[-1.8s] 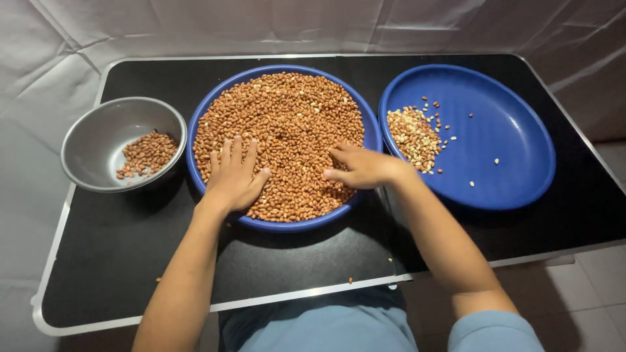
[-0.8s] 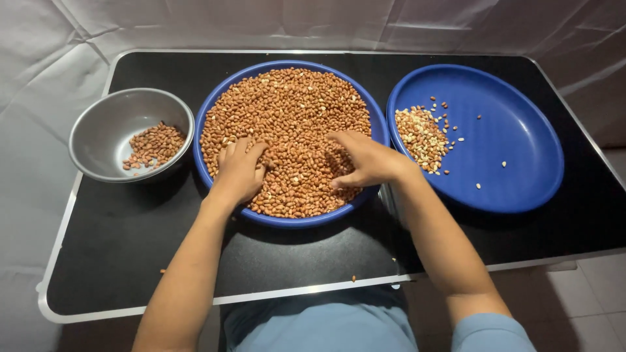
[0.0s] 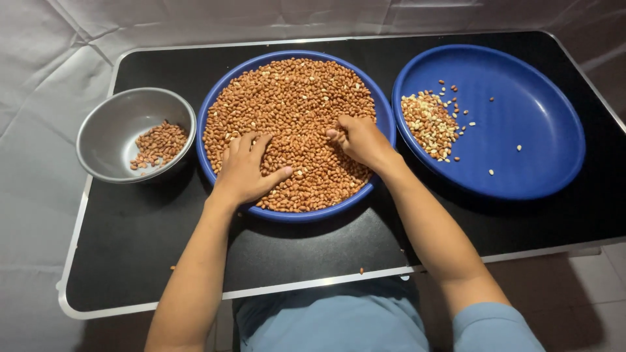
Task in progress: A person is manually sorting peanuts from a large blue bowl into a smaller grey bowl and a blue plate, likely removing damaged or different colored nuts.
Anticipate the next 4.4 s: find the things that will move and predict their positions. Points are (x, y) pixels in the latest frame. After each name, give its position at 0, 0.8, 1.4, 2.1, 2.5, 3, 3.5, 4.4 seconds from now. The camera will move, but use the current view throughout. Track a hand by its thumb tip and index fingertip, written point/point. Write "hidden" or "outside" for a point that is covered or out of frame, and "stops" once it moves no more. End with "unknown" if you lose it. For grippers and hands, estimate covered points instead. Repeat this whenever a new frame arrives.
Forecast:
left hand: (292, 171)/(270, 138) (292, 167)/(282, 123) (303, 201)/(287, 129) (260, 138)/(236, 121) (278, 148)/(257, 116) (271, 140)/(258, 118) stops
right hand: (333, 136)/(337, 133) (325, 150)/(318, 136) (314, 200)/(309, 141) (324, 160)/(340, 120) (308, 177)/(323, 126) (311, 147)/(311, 144) (331, 135)/(324, 131) (286, 186)/(286, 181)

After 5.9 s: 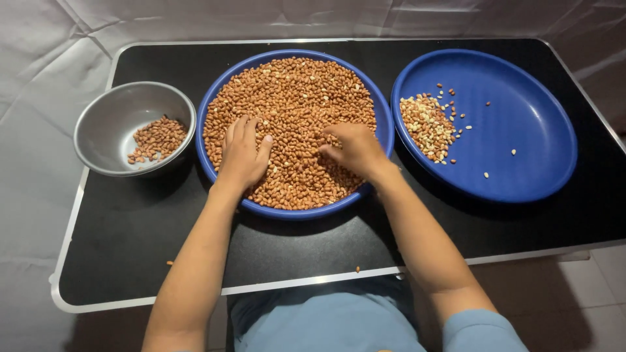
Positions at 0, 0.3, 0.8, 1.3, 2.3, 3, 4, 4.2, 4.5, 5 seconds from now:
right hand: (323, 150)/(321, 134) (357, 159)/(354, 149) (340, 180)/(336, 179) (378, 98)/(363, 106) (339, 167)/(330, 162) (327, 134)/(328, 135) (364, 181)/(355, 180) (360, 183)/(357, 181) (357, 184)/(357, 183) (351, 142)/(347, 145)

